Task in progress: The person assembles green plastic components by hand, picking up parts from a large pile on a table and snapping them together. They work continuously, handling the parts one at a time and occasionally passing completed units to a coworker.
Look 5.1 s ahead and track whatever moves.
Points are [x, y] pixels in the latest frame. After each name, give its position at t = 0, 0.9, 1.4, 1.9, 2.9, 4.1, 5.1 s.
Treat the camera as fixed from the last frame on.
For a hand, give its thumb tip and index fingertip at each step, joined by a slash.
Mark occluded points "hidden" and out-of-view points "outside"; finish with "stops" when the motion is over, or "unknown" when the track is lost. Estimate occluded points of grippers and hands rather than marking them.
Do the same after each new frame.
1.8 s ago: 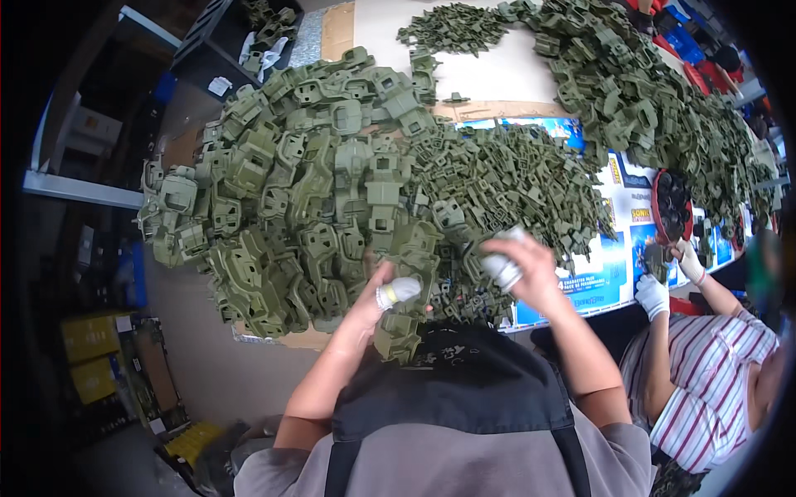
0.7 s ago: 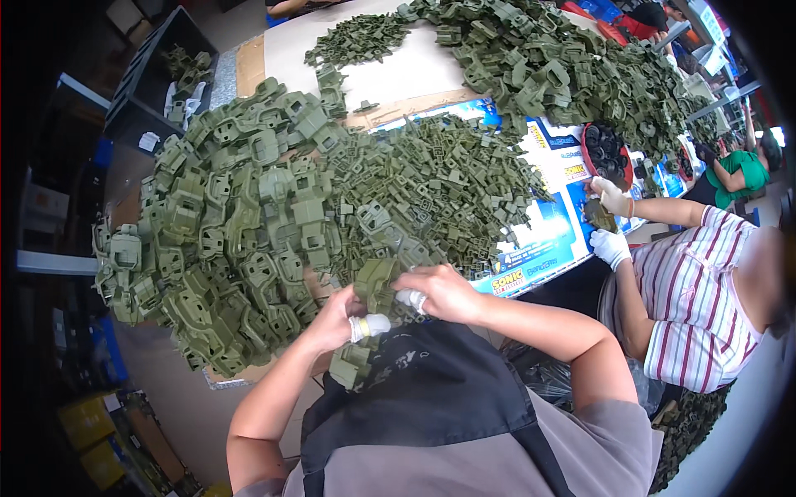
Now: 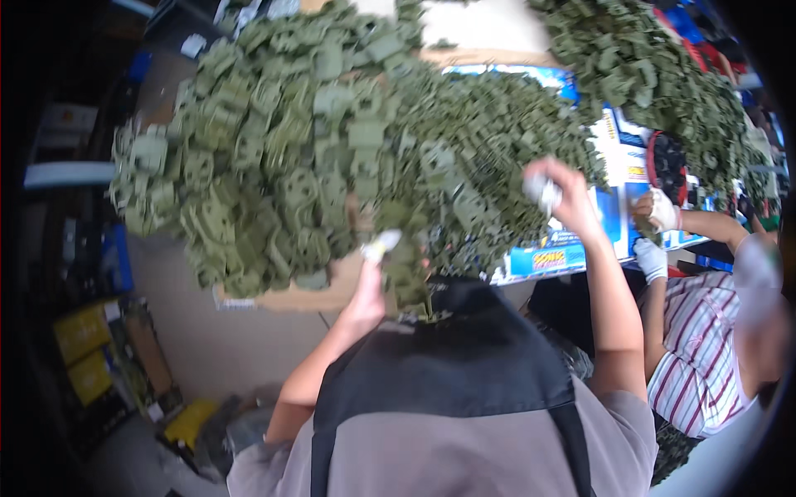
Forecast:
green plastic toy vehicle chassis: [405, 258] [415, 284] [408, 268] [366, 237] [398, 265] [404, 252] [404, 286]
green plastic toy vehicle body shell: [454, 186] [454, 186] [454, 186] [454, 186] [454, 186] [404, 206] [427, 275]
left hand: [386, 238]/[416, 245] [422, 248]/[424, 243] [399, 235]/[414, 238] [353, 226]/[374, 214] [409, 264]/[408, 221] [409, 237]/[375, 197] [430, 287]/[447, 229]
right hand: [527, 191]/[525, 179] [467, 318]/[444, 310] [452, 299]/[431, 285] [447, 249]/[442, 239] [452, 243]/[438, 228] [428, 262]/[429, 216] [461, 282]/[446, 239]

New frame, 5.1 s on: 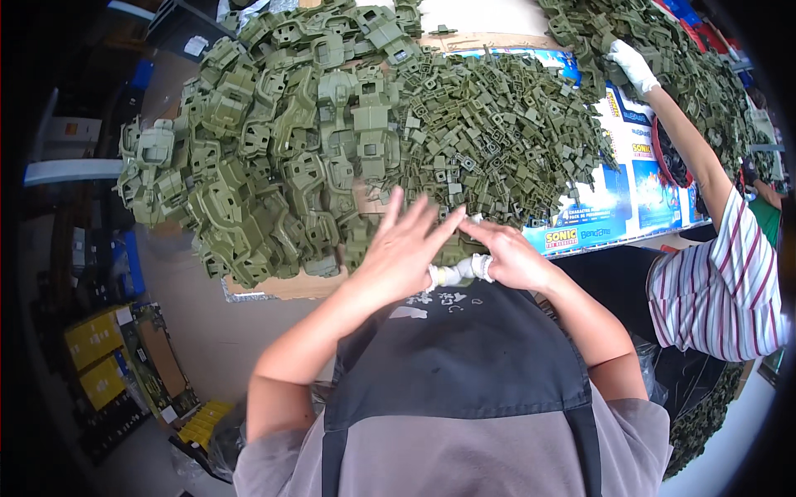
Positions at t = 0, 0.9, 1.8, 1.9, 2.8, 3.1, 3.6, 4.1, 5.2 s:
green plastic toy vehicle chassis: [417, 263] [427, 268] [441, 271] [441, 274] [465, 263] [459, 250] hidden hidden hidden
green plastic toy vehicle body shell: [442, 248] [437, 249] [441, 254] [441, 257] [478, 244] [472, 229] hidden hidden hidden
green plastic toy vehicle body shell: [151, 150] [151, 150] [151, 150] [151, 150] [151, 150] [151, 150] [151, 150] [168, 164] [400, 190]
left hand: [444, 265]/[460, 202] [427, 255]/[431, 192] [411, 273]/[402, 225] [411, 275]/[407, 228] [439, 271]/[448, 209] [428, 266]/[393, 179] [367, 189]/[338, 124] [143, 184]/[118, 186] [421, 240]/[363, 177]
right hand: [477, 260]/[460, 215] [461, 247]/[453, 231] [425, 255]/[399, 216] [426, 254]/[398, 220] [491, 257]/[473, 199] [508, 260]/[509, 202] [644, 144]/[642, 141] [612, 156]/[615, 135] [427, 242]/[431, 199]

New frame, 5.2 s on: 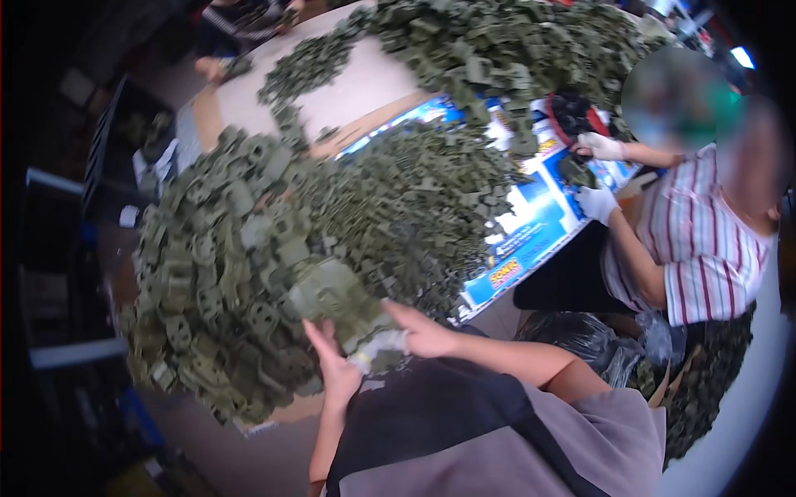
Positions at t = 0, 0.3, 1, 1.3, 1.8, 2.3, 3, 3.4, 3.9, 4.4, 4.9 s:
green plastic toy vehicle body shell: [342, 307] [361, 277] [356, 282] [354, 284] [354, 284] [354, 284] [354, 284] [354, 284] [354, 284] [342, 278] [312, 277]
green plastic toy vehicle chassis: hidden [276, 333] [361, 340] [373, 342] [378, 339] [359, 332] [390, 352] [389, 342] [328, 333] [348, 314] [321, 304]
left hand: [374, 344]/[307, 312] [310, 349]/[254, 338] [345, 322]/[340, 304] [383, 332]/[375, 296] [395, 341]/[386, 301] [328, 303]/[346, 295] [370, 317]/[387, 310] [376, 323]/[385, 314] [290, 306]/[311, 295] [334, 300]/[315, 287] [329, 297]/[305, 285]
right hand: [379, 344]/[368, 306] [388, 300]/[386, 268] [398, 296]/[383, 282] [419, 307]/[400, 295] [426, 307]/[398, 300] [427, 202]/[426, 190] [440, 354]/[416, 360] [435, 361]/[419, 365] [408, 309]/[381, 281] [383, 309]/[364, 266] [364, 317]/[348, 269]

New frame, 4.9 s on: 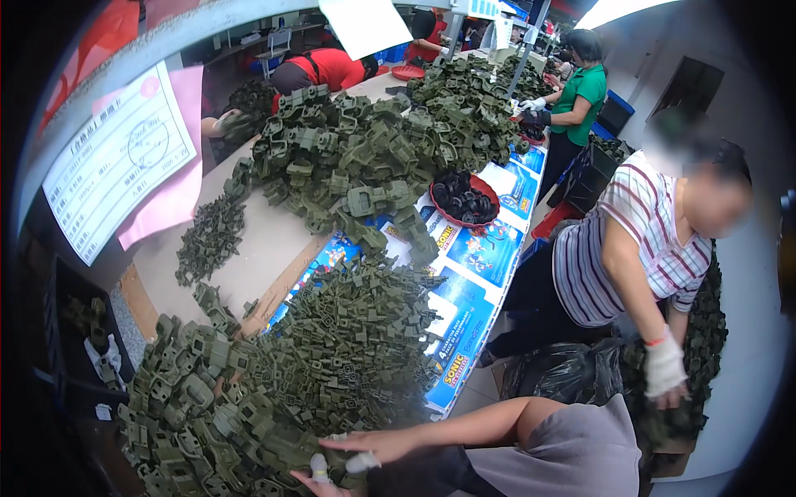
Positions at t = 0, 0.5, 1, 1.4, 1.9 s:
green plastic toy vehicle body shell: [292, 445] [332, 447] [391, 461] [388, 458] [400, 462]
green plastic toy vehicle chassis: [311, 465] [328, 462] [356, 468] [378, 472] [405, 475]
left hand: [314, 457]/[290, 451] [343, 464]/[288, 450] [390, 464]/[369, 428] [387, 467]/[369, 433] [388, 478]/[374, 437]
right hand: [352, 463]/[320, 430] [370, 441]/[336, 417] [406, 453]/[373, 447] [412, 444]/[379, 438] [413, 449]/[392, 441]

